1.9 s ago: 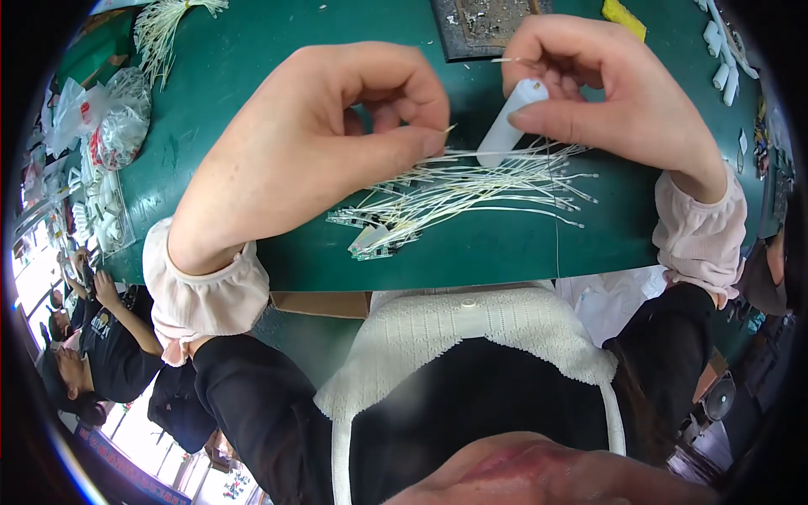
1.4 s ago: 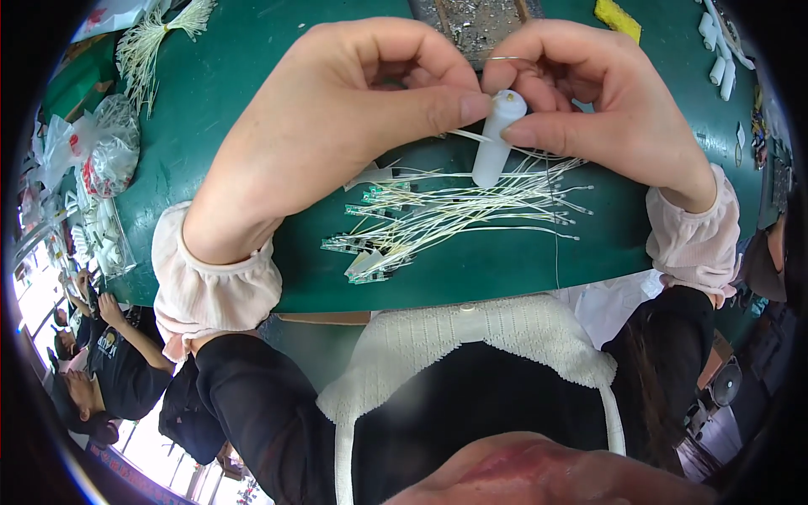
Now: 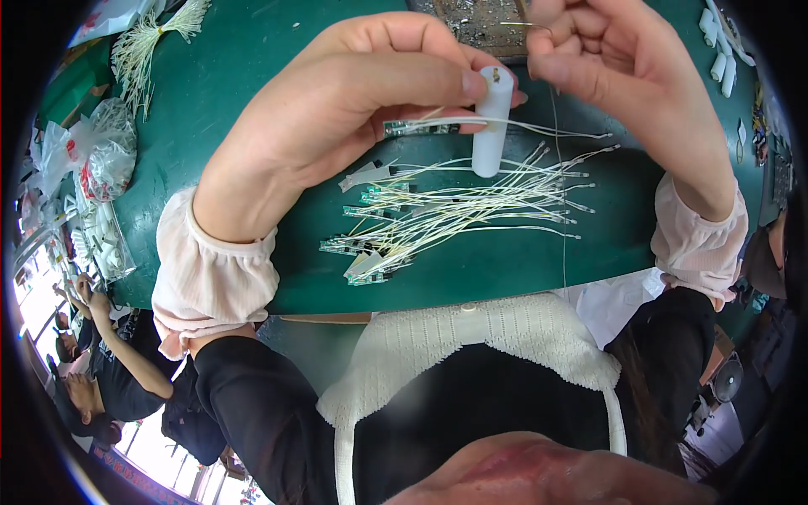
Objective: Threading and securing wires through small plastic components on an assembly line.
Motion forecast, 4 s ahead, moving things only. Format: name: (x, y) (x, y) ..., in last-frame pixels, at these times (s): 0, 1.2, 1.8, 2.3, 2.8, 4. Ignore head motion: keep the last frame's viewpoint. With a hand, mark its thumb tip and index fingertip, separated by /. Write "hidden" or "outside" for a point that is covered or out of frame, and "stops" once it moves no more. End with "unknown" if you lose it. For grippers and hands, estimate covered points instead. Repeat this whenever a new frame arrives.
white plastic tube: (491, 121) (490, 62) (499, 95) (491, 99) (502, 92) (504, 96)
small circuit board with white wires: (427, 128) (409, 56) (421, 105) (420, 111) hidden (446, 98)
thin solder wire: (520, 24) (572, 111) (533, 36) (526, 38) (534, 34) (542, 40)
left hand: (462, 74)/(463, 87) outside/(444, 3) (459, 64)/(458, 61) (447, 97)/(441, 87) (424, 76)/(439, 55) (441, 91)/(437, 60)
right hand: (519, 68)/(524, 28) outside/(531, 1) (503, 92)/(490, 42) (504, 95)/(488, 45) (500, 93)/(486, 43) (525, 98)/(494, 51)

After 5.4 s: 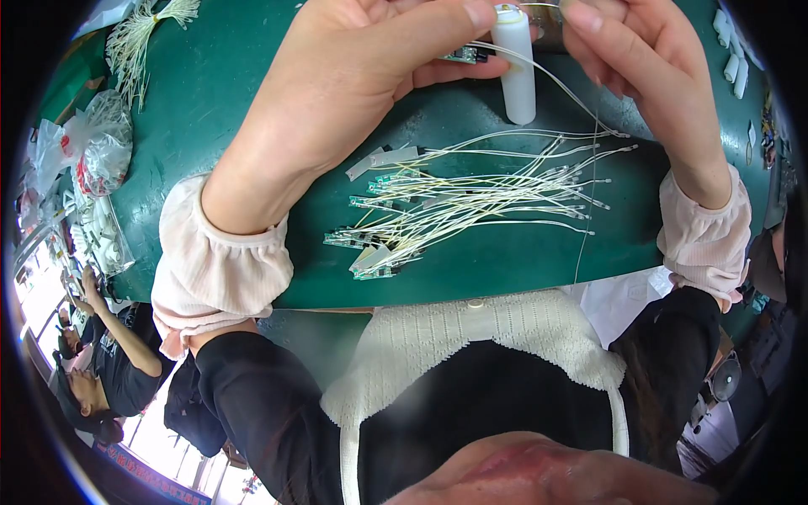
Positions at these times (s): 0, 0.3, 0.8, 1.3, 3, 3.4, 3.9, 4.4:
white plastic tube: (515, 66) (506, 54) (497, 40) (497, 37) (212, 331) hidden hidden hidden
white plastic tube: hidden hidden hidden hidden hidden hidden (657, 51) (531, 104)
small circuit board with white wires: (465, 53) (452, 41) (450, 29) (447, 22) (242, 319) hidden hidden hidden
small circuit board with white wires: (398, 157) (398, 157) (398, 157) (398, 157) (398, 157) (398, 157) (447, 173) (490, 141)
thin solder wire: (550, 6) outside (586, 92) (585, 92) hidden hidden hidden (544, 56)
left hand: (473, 3)/(466, 3) outside outside outside (170, 349)/(165, 344) (276, 265)/(272, 240) (422, 173)/(435, 163) (497, 119)/(497, 98)
right hand: (554, 12)/(561, 8) (543, 2)/outside outside outside (730, 73)/(727, 50) (723, 49)/(719, 33) (657, 75)/(670, 41) (539, 130)/(543, 74)

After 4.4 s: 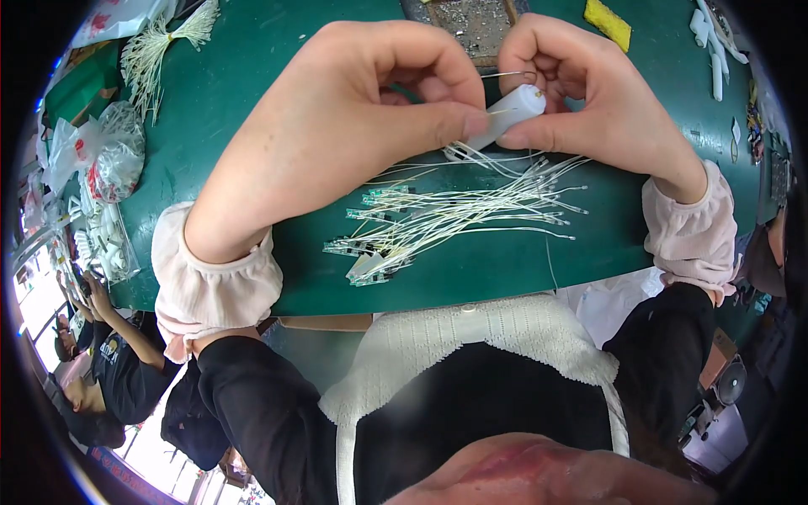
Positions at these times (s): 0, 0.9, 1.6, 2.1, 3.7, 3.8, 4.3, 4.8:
white plastic tube: (501, 119) (478, 126) (475, 85) (474, 77) (487, 110) stops
small circuit board with white wires: (448, 150) (420, 141) (402, 88) (391, 74) (424, 120) (434, 118) (439, 115) (444, 111)
thin solder wire: (511, 73) (512, 56) (508, 27) (520, 112) (533, 43) (531, 42) (539, 42) (540, 41)
left hand: (465, 133)/(464, 115) (446, 92)/(445, 100) (436, 27)/(431, 36) (430, 1)/(434, 10) (455, 78)/(449, 69) (453, 84)/(449, 66) (443, 101)/(473, 83) (443, 104)/(469, 83)
right hand: (511, 143)/(511, 90) (490, 128)/(475, 82) (522, 17)/(523, 30) (512, 10)/(511, 19) (488, 105)/(482, 60) (492, 106)/(482, 56) (500, 105)/(489, 54) (500, 100)/(485, 55)

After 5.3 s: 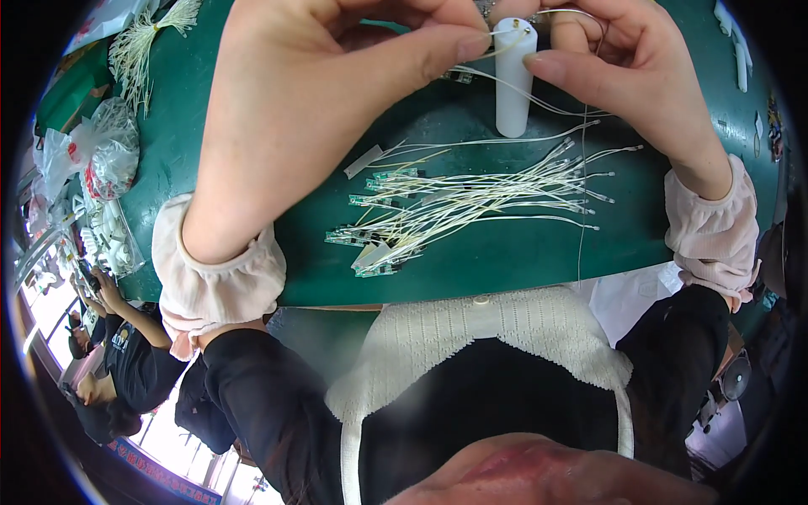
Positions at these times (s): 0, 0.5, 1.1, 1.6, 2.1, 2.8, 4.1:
white plastic tube: (514, 78) (519, 76) (493, 49) (508, 40) (511, 45) (277, 294) hidden
small circuit board with white wires: (460, 74) (462, 79) (432, 43) (444, 27) (448, 30) (262, 315) hidden
thin solder wire: (568, 10) (569, 13) (592, 94) (583, 94) (586, 100) outside hidden
left hand: (449, 52)/(457, 24) (473, 31)/(467, 32) outside outside outside (191, 328)/(192, 285) (436, 133)/(435, 126)
right hand: (534, 69)/(497, 18) (542, 72)/(499, 9) outside outside outside (638, 12)/outside unknown

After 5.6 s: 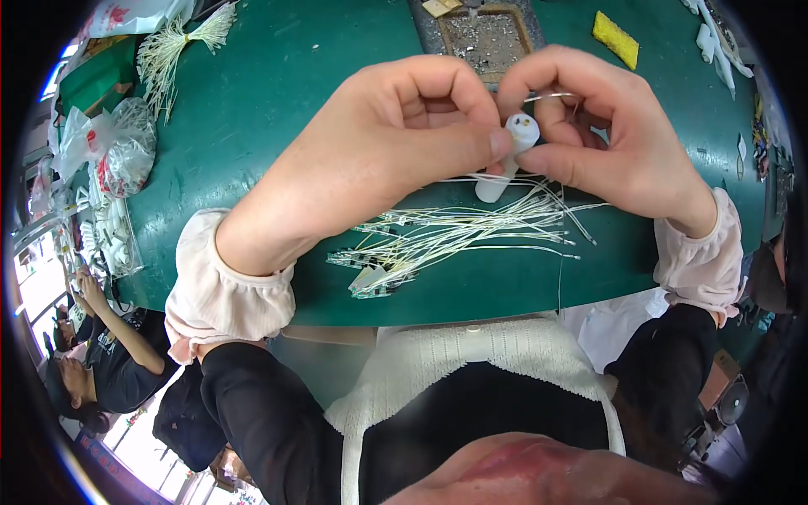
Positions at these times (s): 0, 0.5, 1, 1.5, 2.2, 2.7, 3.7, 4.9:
white plastic tube: (508, 158) (511, 152) (511, 144) (490, 103) (496, 86) (487, 98) (483, 99) (505, 121)
small circuit board with white wires: (454, 178) (452, 166) (447, 149) (421, 96) (421, 76) (418, 87) (418, 98) hidden
thin solder wire: (549, 96) (559, 80) (556, 70) (516, 39) (537, 123) (536, 137) (548, 36) (555, 61)
left hand: (499, 146)/(492, 141) (495, 123)/(490, 127) (486, 102)/(480, 115) (448, 36)/(453, 43) (438, 17)/(449, 27) (419, 46)/(434, 53) (421, 79)/(432, 78) (433, 151)/(465, 122)
right hand: (522, 174)/(511, 114) (528, 158)/(510, 101) (522, 127)/(511, 85) (527, 42)/(534, 47) (522, 23)/(518, 30) (535, 25)/(521, 26) (520, 52)/(528, 35) (518, 130)/(512, 76)

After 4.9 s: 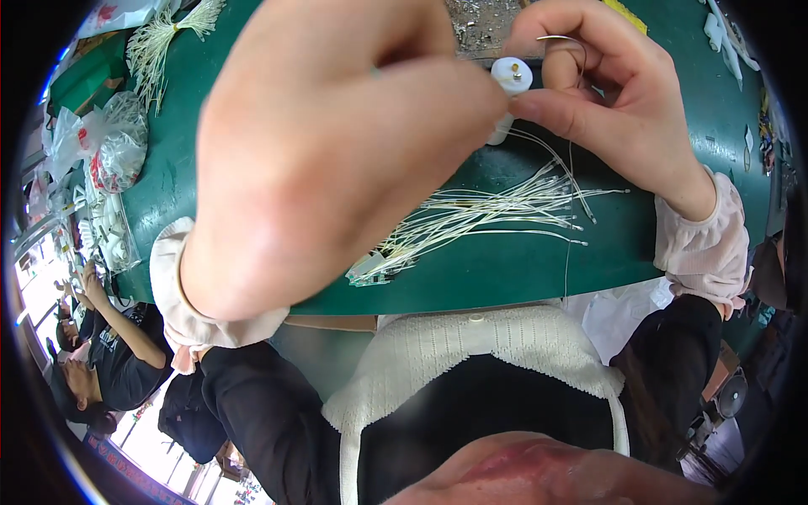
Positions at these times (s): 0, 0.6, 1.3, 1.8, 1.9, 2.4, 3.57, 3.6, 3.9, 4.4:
white plastic tube: (506, 100) (505, 96) (512, 93) (489, 70) (493, 68) (489, 64) (511, 108) (512, 128) (229, 389) hidden
small circuit board with white wires: hidden (410, 82) (466, 94) (443, 57) (446, 53) (436, 47) (461, 94) (458, 110) (284, 403) hidden
thin solder wire: (559, 38) (560, 30) (569, 32) (532, 3) (521, 7) (544, 104) (546, 30) (550, 35) (551, 111) (536, 101)
left hand: (430, 130)/(464, 99) (460, 103)/(466, 79) (466, 100)/(464, 86) (434, 39)/(434, 37) (443, 7)/(439, 10) outside/(422, 6) (494, 35)/(488, 42) (488, 45)/(479, 49) (159, 400)/(164, 370) (260, 386)/(226, 360)
right hand: (520, 109)/(513, 53) (527, 93)/(499, 43) (527, 98)/(494, 43) outside/(541, 7) (533, 1)/(537, 7) outside/(525, 1) (540, 17)/(540, 11) (541, 18)/(541, 16) (525, 32)/(527, 39) (504, 24)/(509, 32)

